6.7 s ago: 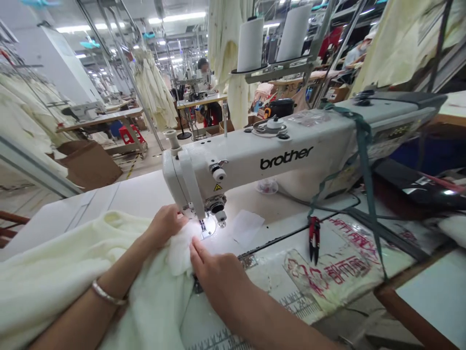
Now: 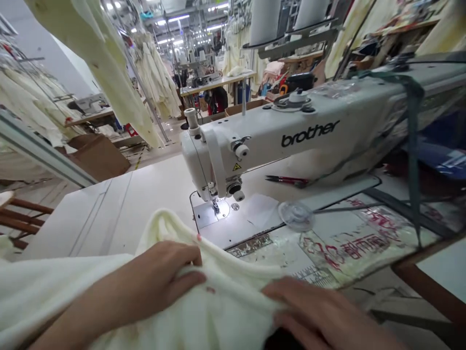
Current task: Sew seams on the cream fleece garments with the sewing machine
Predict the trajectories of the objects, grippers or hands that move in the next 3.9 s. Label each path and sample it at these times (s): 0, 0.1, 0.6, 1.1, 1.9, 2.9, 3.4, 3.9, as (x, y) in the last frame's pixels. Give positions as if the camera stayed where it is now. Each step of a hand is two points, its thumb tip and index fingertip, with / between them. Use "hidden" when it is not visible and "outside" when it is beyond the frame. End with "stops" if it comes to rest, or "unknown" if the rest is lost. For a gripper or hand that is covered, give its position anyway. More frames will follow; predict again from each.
cream fleece garment: (171, 292) (174, 294) (164, 298) (175, 298) (169, 293) hidden hidden (158, 270)
left hand: (203, 278)/(201, 279) (203, 262)/(197, 269) (260, 286)/(253, 271) (265, 268)/(251, 275) (254, 264)/(250, 269) unknown
right hand: (280, 297)/(267, 296) (275, 281)/(271, 288) (278, 271)/(277, 272) (270, 272)/(271, 265) (271, 273)/(259, 254) unknown

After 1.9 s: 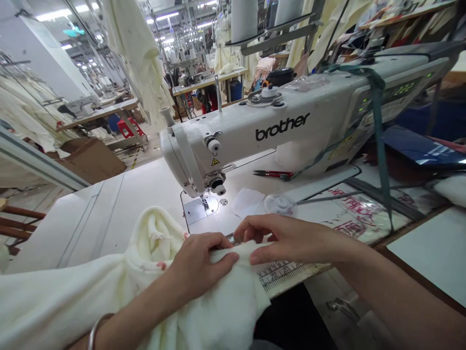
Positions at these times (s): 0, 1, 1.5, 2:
cream fleece garment: (153, 287) hidden hidden (146, 267)

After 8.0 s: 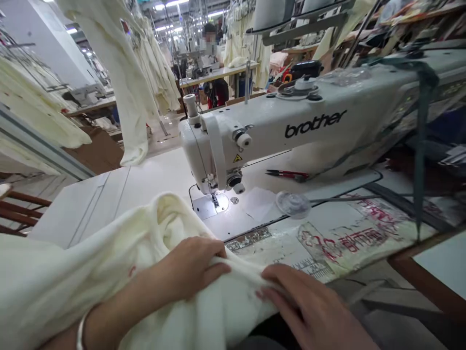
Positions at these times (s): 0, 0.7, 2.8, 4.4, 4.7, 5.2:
cream fleece garment: (146, 267) (153, 272) (149, 239) (146, 252) (139, 257) (134, 255)
left hand: (225, 267)/(222, 265) (261, 280)/(251, 262) (220, 211)/(213, 218) (209, 203)/(207, 206) stops

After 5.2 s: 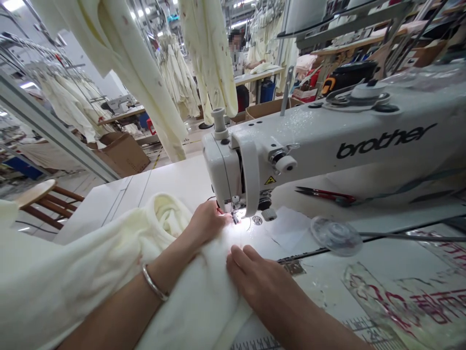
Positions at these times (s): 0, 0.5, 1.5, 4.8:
cream fleece garment: (146, 272) (148, 271) (155, 257) hidden
left hand: (227, 218)/(224, 223) (226, 216)/(224, 222) (213, 207)/(213, 209) unknown
right hand: (250, 275)/(229, 270) (274, 264)/(255, 268) (240, 265)/(226, 250) unknown

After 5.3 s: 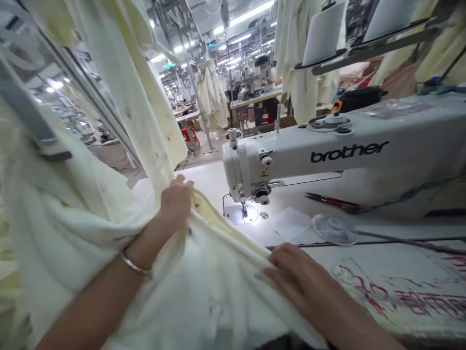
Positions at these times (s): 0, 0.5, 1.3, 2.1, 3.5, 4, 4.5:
cream fleece garment: (175, 272) (184, 240) (200, 248) (201, 243) (190, 238) (189, 238) (186, 237)
left hand: (188, 190)/(193, 188) (246, 267)/(241, 266) (271, 271)/(264, 258) (274, 260)/(269, 268) (239, 215)/(237, 220) (240, 211)/(236, 214) (238, 209)/(236, 214)

